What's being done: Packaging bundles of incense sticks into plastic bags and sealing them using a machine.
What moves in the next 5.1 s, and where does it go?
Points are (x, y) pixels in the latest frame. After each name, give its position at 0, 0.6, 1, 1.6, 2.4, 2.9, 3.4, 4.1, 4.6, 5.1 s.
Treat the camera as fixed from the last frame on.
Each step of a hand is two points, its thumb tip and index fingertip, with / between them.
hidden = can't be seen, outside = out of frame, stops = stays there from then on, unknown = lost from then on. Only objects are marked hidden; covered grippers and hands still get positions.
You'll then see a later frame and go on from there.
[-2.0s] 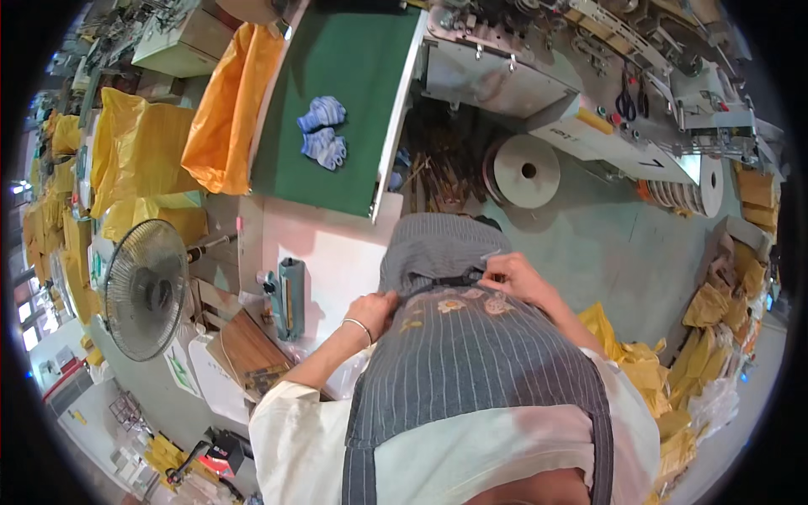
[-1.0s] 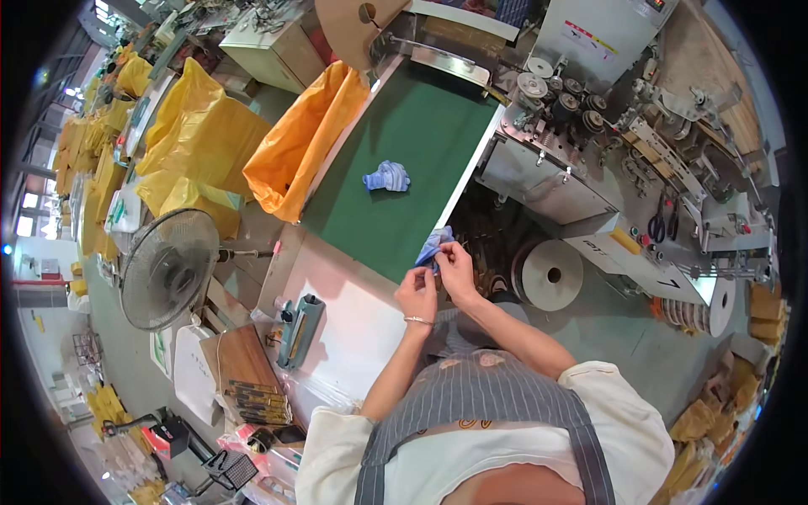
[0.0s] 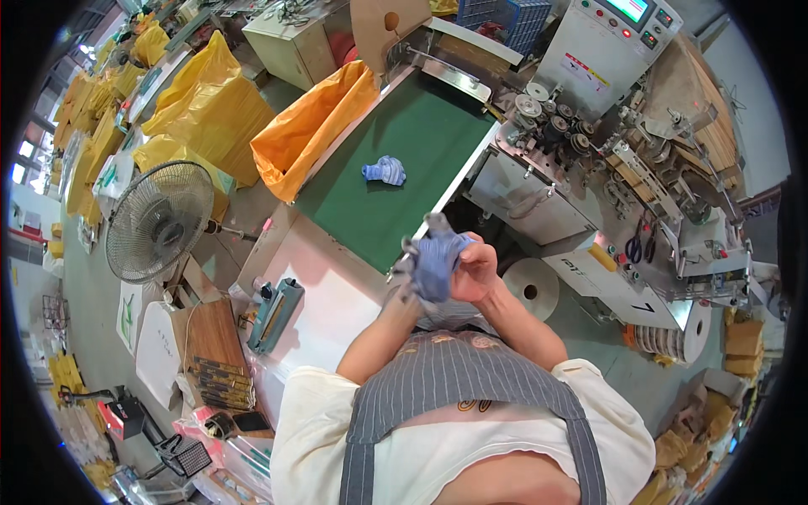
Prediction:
blue knit glove: (433, 261) (446, 245) (453, 254) (449, 212) (482, 218) (485, 206) (493, 205) hidden hidden hidden
left hand: (458, 254)/(466, 242) (402, 212)/(402, 216) (427, 213)/(419, 207) (455, 233)/(450, 232) (489, 275)/(484, 273) (503, 276)/(494, 270) (493, 252)/(483, 247) (481, 252)/(478, 248) (461, 264)/(462, 272) (494, 240)/(509, 242)
right hand: (469, 254)/(437, 225) (494, 224)/(456, 218) (490, 233)/(451, 227) (476, 221)/(449, 217) (460, 198)/(451, 171) (482, 188)/(477, 159) (471, 175)/(487, 154) (433, 168)/(430, 152) (411, 376)/(368, 360) (534, 248)/(415, 287)

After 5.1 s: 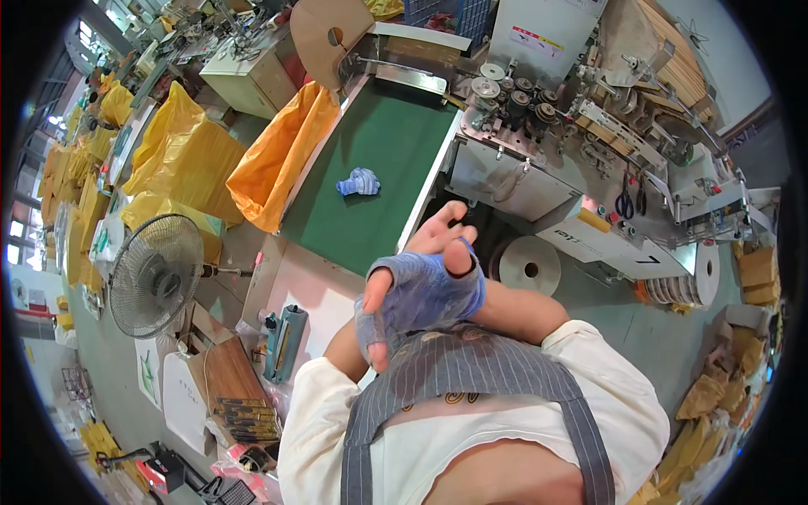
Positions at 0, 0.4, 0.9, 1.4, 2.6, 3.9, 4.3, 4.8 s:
blue knit glove: (360, 183) (360, 183) (360, 183) (372, 188) (452, 265) (433, 225) (412, 203) (401, 170)
left hand: (456, 231)/(476, 229) (467, 229)/(453, 217) (407, 208)/(407, 211) (370, 199)/(360, 195) (434, 243)/(460, 239) (433, 250)/(440, 221) (414, 226)/(429, 208) (371, 138)/(409, 135)
right hand: (476, 233)/(363, 294) (469, 125)/(441, 115) (487, 179)/(472, 181) (438, 231)/(439, 228) (427, 219)/(430, 235) (503, 166)/(502, 168) (434, 228)/(436, 223) (422, 219)/(422, 212)

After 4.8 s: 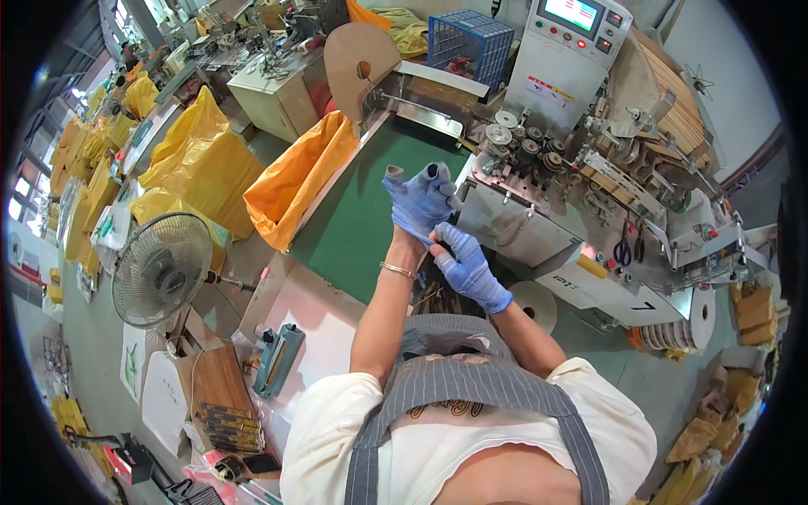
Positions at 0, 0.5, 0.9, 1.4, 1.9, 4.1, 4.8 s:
blue knit glove: (420, 202) (413, 187) (403, 180) hidden hidden hidden hidden
left hand: (396, 170)/(432, 171) (451, 165)/(450, 128) (373, 137)/(396, 107) (416, 205)/(516, 201) (458, 250)/(547, 290) (584, 220)/(594, 213) (637, 216)/(639, 213)
right hand: (435, 248)/(435, 242) (433, 247)/(431, 236) (418, 254)/(412, 245) (458, 251)/(440, 248) (454, 264)/(435, 269) (572, 274)/(580, 271) (584, 270)/(594, 263)

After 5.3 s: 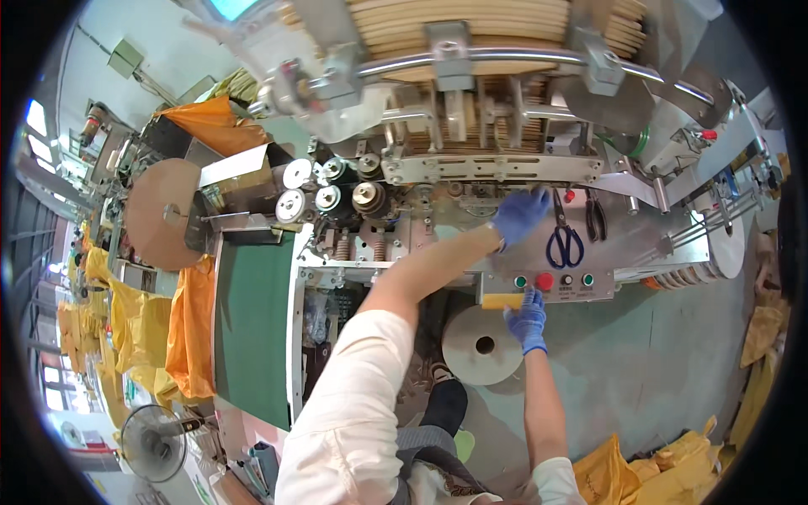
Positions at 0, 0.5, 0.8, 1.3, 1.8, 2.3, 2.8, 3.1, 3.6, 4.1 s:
black and gold stick packet: hidden hidden hidden hidden (187, 366) (218, 463) outside outside stops
black and gold stick packet: hidden hidden hidden hidden hidden hidden hidden (308, 476) (305, 469) (308, 456)
left hand: (534, 210)/(538, 193) (271, 338)/(255, 337) (272, 355)/(255, 354) (278, 371)/(260, 369) (278, 382)/(262, 380) (263, 497)/(257, 502) (256, 504)/outside (325, 476)/(318, 475) (333, 485)/(328, 483) outside
right hand: (505, 307)/(527, 283) (507, 306)/(528, 283) (335, 327)/(323, 310) (298, 233)/(298, 230) (195, 359)/(199, 362) (324, 443)/(323, 441) (315, 449)/(314, 447) (309, 461)/(310, 457) (316, 465)/(309, 463) (319, 450)/(310, 449)

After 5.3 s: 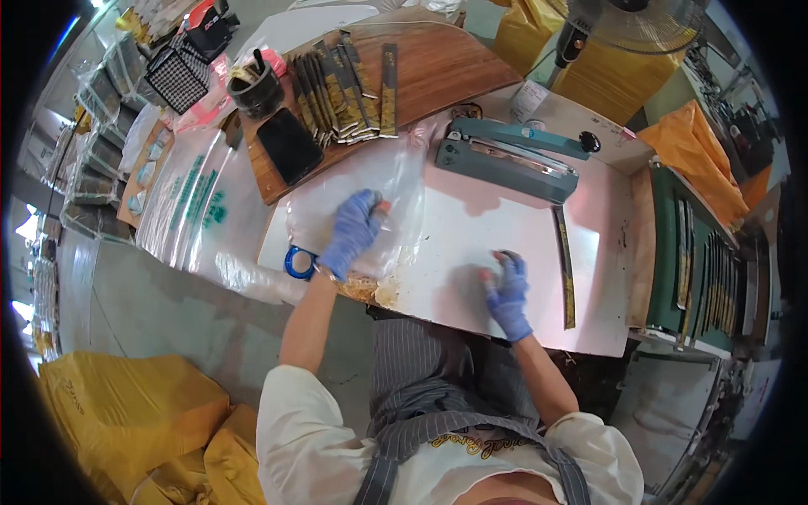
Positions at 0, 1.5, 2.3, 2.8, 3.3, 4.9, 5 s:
small clear plastic bag: (360, 208) (381, 226) (370, 222) stops
large clear plastic bag: (227, 221) (227, 221) (227, 221) (248, 229) (154, 316) (313, 390) (328, 371)
left hand: (387, 205)/(380, 202) (356, 186)/(350, 186) (268, 262)/(263, 261) (247, 234)/(250, 243) (187, 374)/(186, 357) (254, 335)/(250, 326) (247, 317)/(241, 315)
right hand: (488, 273)/(498, 253) (434, 214)/(435, 229) (491, 253)/(497, 231) (533, 306)/(535, 298) (379, 367)/(379, 310) (380, 426)/(372, 422) (390, 402)/(385, 392)

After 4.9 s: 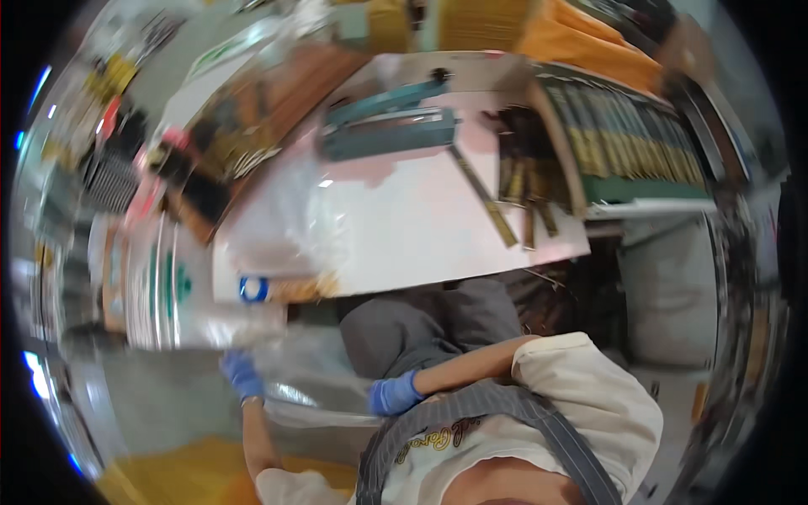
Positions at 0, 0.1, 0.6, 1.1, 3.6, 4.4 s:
black and gold stick packet: (484, 196) (484, 196) (518, 196) hidden hidden hidden
large clear plastic bag: (309, 379) (316, 357) (358, 294) (358, 294) (358, 294) hidden
bunch of black and gold stick packets: (528, 167) (528, 167) (528, 167) (553, 156) (521, 172) (503, 191)
left hand: (261, 360)/(255, 354) (251, 348)/(246, 348) (501, 213)/(494, 185) (542, 163)/(526, 140) (515, 151)/(482, 142) (487, 264)/(464, 168)
right hand: (390, 404)/(383, 403) (386, 374)/(378, 366) (515, 238)/(520, 243) (620, 201)/(624, 180) (533, 137)/(550, 139) (504, 254)/(519, 170)

